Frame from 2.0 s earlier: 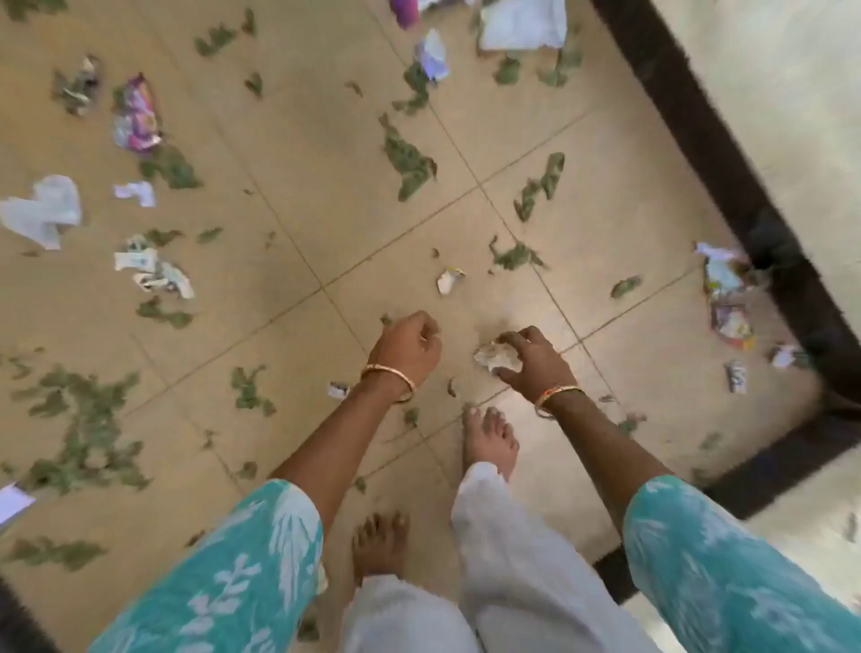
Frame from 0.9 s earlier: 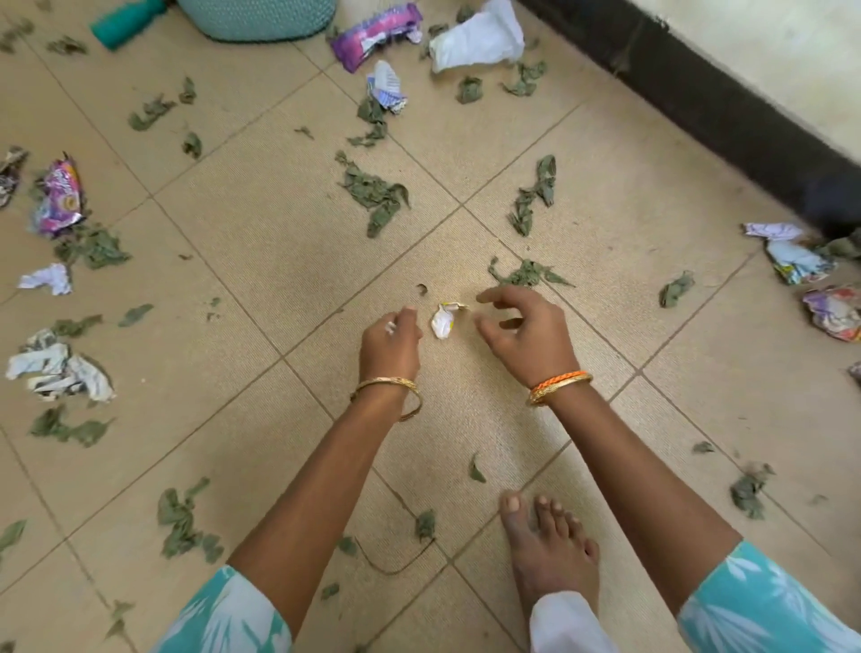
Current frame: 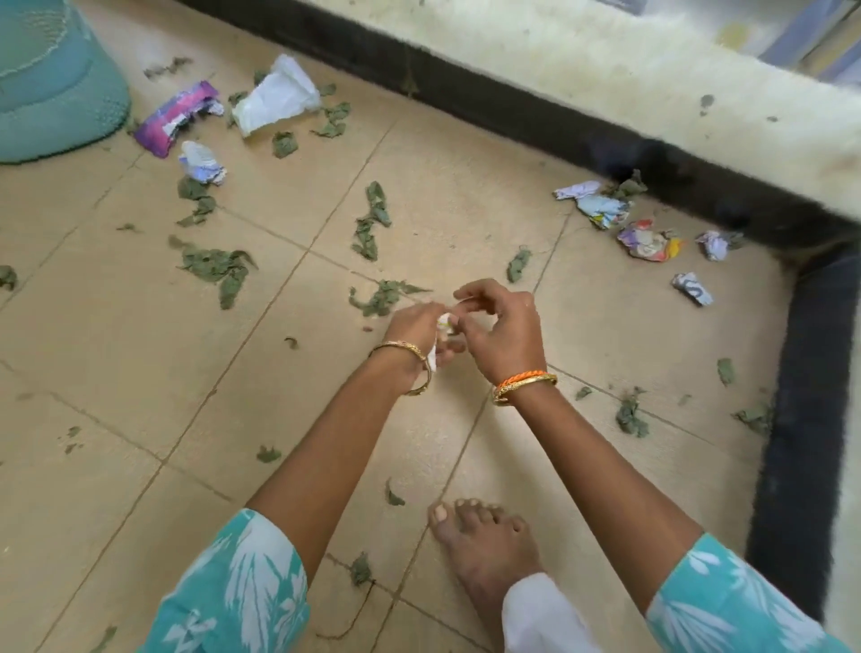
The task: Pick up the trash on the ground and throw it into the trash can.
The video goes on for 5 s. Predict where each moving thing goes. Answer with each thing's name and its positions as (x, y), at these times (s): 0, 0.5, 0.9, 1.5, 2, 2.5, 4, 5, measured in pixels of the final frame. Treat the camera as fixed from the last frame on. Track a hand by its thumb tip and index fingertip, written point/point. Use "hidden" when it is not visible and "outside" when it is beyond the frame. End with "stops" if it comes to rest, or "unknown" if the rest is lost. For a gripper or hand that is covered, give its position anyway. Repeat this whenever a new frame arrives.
small white and yellow wrapper: (445, 324) (477, 274) (498, 239) (503, 245) (499, 252) hidden hidden hidden
lavender paper strip: (577, 190) (577, 190) (563, 180) (500, 264) hidden hidden hidden hidden
light blue crumpled wrapper: (603, 209) (603, 209) (603, 209) (603, 209) (593, 205) (558, 247) hidden hidden
multicoloured crumpled paper: (648, 242) (648, 242) (648, 242) (648, 242) (648, 242) (648, 242) (555, 294) (567, 320)
small lavender paper ball: (713, 244) (713, 244) (713, 244) (713, 244) (713, 244) (713, 244) (714, 240) (598, 308)
left hand: (441, 310)/(454, 318) (502, 227)/(505, 230) (501, 233)/(508, 224) (499, 238)/(510, 232) (503, 251)/(497, 251) (572, 227)/(563, 254) (597, 267)/(580, 267) (606, 300)/(612, 292)
right hand: (451, 317)/(453, 297) (589, 202)/(578, 197) (575, 172)/(569, 174) (558, 227)/(551, 223) (626, 214)/(618, 216) (583, 248)/(588, 255) (725, 234)/(729, 234) (623, 295)/(627, 297)

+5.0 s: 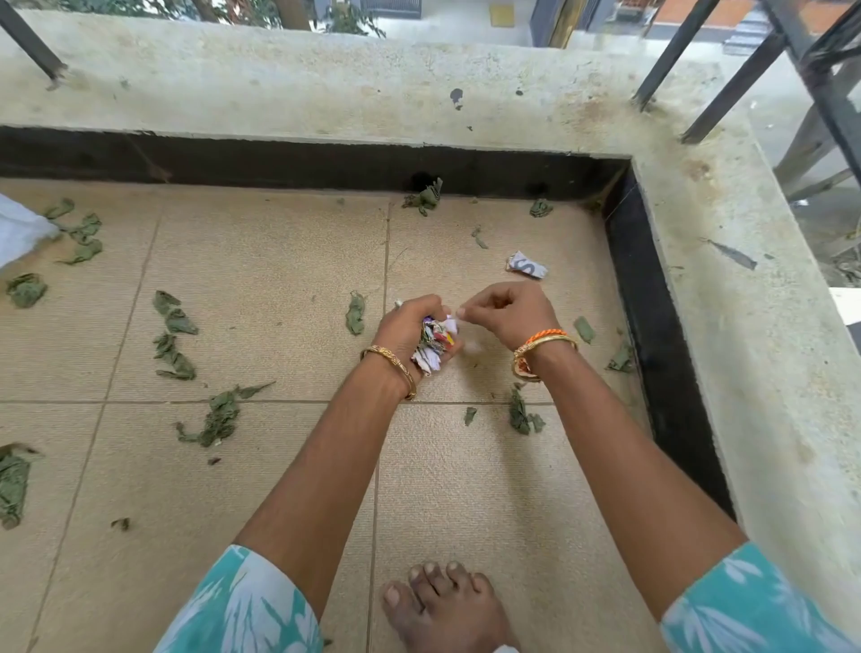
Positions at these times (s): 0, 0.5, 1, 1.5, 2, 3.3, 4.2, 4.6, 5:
multicoloured crumpled paper: (436, 338) (408, 361) (379, 365) (152, 473) hidden hidden hidden hidden hidden
black and white printed paper scrap: (526, 265) (470, 289) (395, 319) hidden hidden hidden hidden hidden hidden
left hand: (445, 318)/(446, 310) (412, 332)/(409, 325) (395, 300)/(397, 308) (220, 395)/(217, 397) outside outside outside outside outside

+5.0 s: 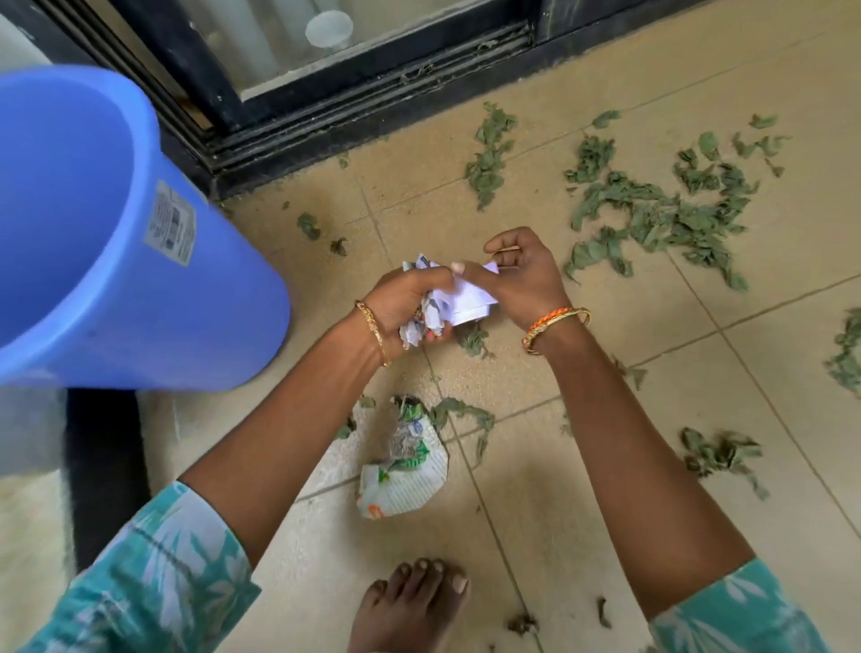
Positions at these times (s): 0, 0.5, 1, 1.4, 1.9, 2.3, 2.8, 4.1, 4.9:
folded lavender paper: (465, 295) (422, 346) (401, 372) (494, 368) (629, 396) (735, 355) (769, 352) (815, 328) outside
newspaper piece with orange print: (405, 467) (397, 477) (486, 384) (602, 349) (656, 389) (767, 364) (810, 373) (824, 371) outside
left hand: (461, 285)/(460, 290) (417, 470)/(424, 480) (412, 509)/(423, 495) (535, 374)/(558, 335) (659, 370)/(669, 409) (759, 338)/(788, 380) (834, 345)/(844, 350) outside outside
right hand: (460, 261)/(485, 252) (407, 503)/(387, 441) (500, 400)/(489, 387) (610, 370)/(601, 343) (690, 390)/(707, 399) outside outside outside outside

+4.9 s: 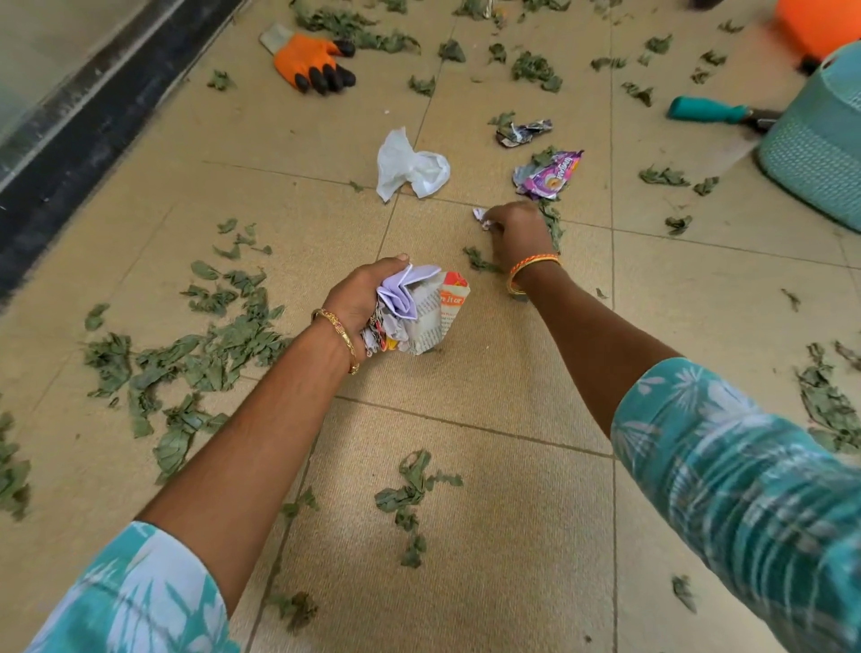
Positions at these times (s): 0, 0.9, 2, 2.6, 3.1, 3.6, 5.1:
folded lavender paper: (402, 289) (434, 279) hidden outside outside outside hidden
newspaper piece with orange print: (437, 307) (452, 310) hidden outside outside hidden hidden
small lavender paper scrap: (482, 217) (446, 232) hidden hidden hidden hidden hidden
left hand: (414, 256)/(422, 280) (437, 239)/(432, 262) unknown
right hand: (504, 226)/(489, 218) (466, 240)/(446, 233) unknown

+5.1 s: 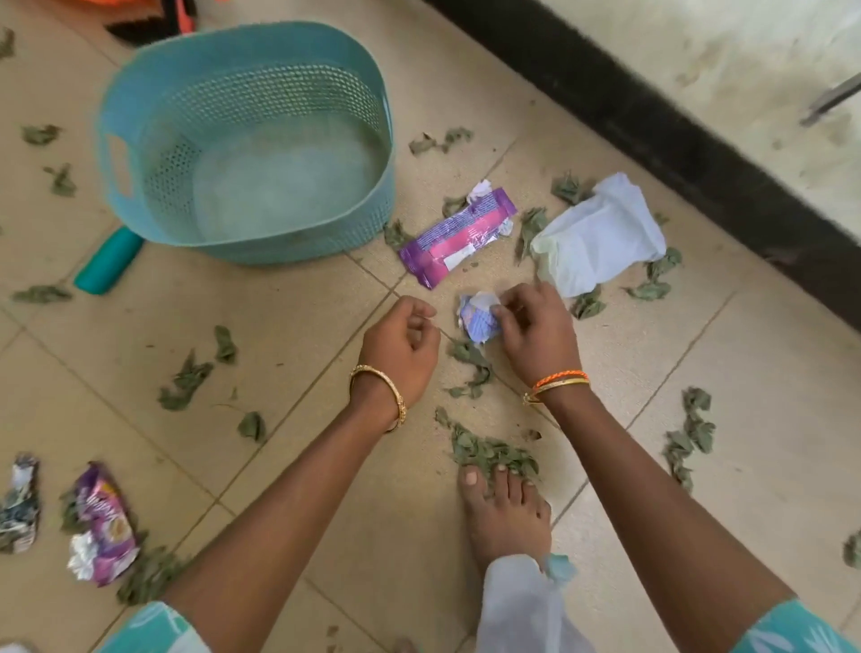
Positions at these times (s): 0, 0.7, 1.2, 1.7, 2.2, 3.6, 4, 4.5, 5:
crumpled blue and white paper: (478, 316) (404, 291) (409, 303) hidden hidden hidden hidden hidden hidden
long purple and pink wrapper: (457, 237) (457, 237) (513, 226) (446, 296) (411, 301) (469, 340) (355, 367) (175, 505) (132, 625)
small white printed paper: (482, 193) (482, 193) (482, 193) (482, 193) (491, 191) (453, 258) hidden hidden hidden
large white tissue: (600, 237) (600, 237) (600, 237) (600, 237) (600, 237) (491, 280) (357, 321) (140, 477) (82, 634)
purple and silver snack wrapper: (102, 525) (102, 525) (102, 525) (102, 525) (102, 525) (102, 525) (102, 525) (102, 525) (93, 541)
left hand: (429, 324)/(435, 319) (402, 286)/(408, 279) (425, 265)/(430, 267) (452, 284)/(459, 266) (415, 275)/(423, 271) (476, 307)/(510, 261) (349, 293)/(342, 301) (117, 441)/(114, 453) (21, 630)/(40, 612)
right hand: (503, 305)/(507, 304) (472, 272)/(459, 237) (556, 210)/(544, 191) (506, 239)/(483, 235) (506, 204)/(498, 196) (515, 265)/(521, 268) (398, 296)/(369, 296) (122, 402)/(98, 421) (107, 494)/(102, 483)

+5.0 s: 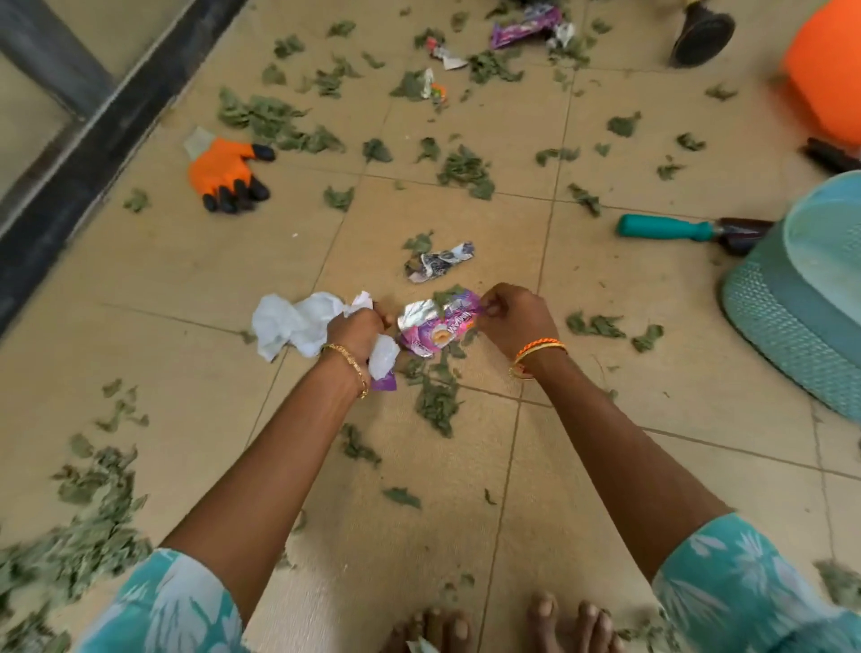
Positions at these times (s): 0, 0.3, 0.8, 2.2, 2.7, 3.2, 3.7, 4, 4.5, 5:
long purple and pink wrapper: (385, 382) (388, 387) (368, 381) (378, 410) (295, 455) hidden hidden hidden hidden hidden
large white tissue: (382, 353) (390, 360) (367, 355) (351, 400) (265, 446) (238, 463) (299, 315) (305, 232) (364, 78) (361, 66)
purple and silver snack wrapper: (439, 322) (446, 322) (445, 296) (364, 332) (250, 374) (221, 381) (283, 255) (300, 198) (360, 58) (370, 75)
crumpled black and silver wrapper: (440, 261) (440, 261) (440, 261) (402, 321) hidden hidden hidden hidden hidden hidden
crumpled white tissue: (295, 323) (295, 323) (295, 323) (295, 323) (304, 317) (351, 280) (345, 262) (353, 234) (409, 134) (405, 128)
left hand: (371, 311)/(389, 316) (391, 304)/(401, 318) (371, 324)/(382, 307) (377, 360)/(392, 341) (277, 380)/(276, 383) (260, 384)/(246, 402) (320, 256)/(333, 257) (332, 204)/(327, 209) (394, 73)/(381, 73) (395, 77)/(382, 84)
right hand: (482, 315)/(484, 307) (489, 316)/(497, 302) (491, 288)/(489, 290) (411, 326)/(414, 318) (320, 335)/(301, 302) (358, 291)/(346, 286) (347, 279)/(344, 285) (371, 194)/(372, 197) (463, 38)/(461, 40) (442, 87)/(436, 87)

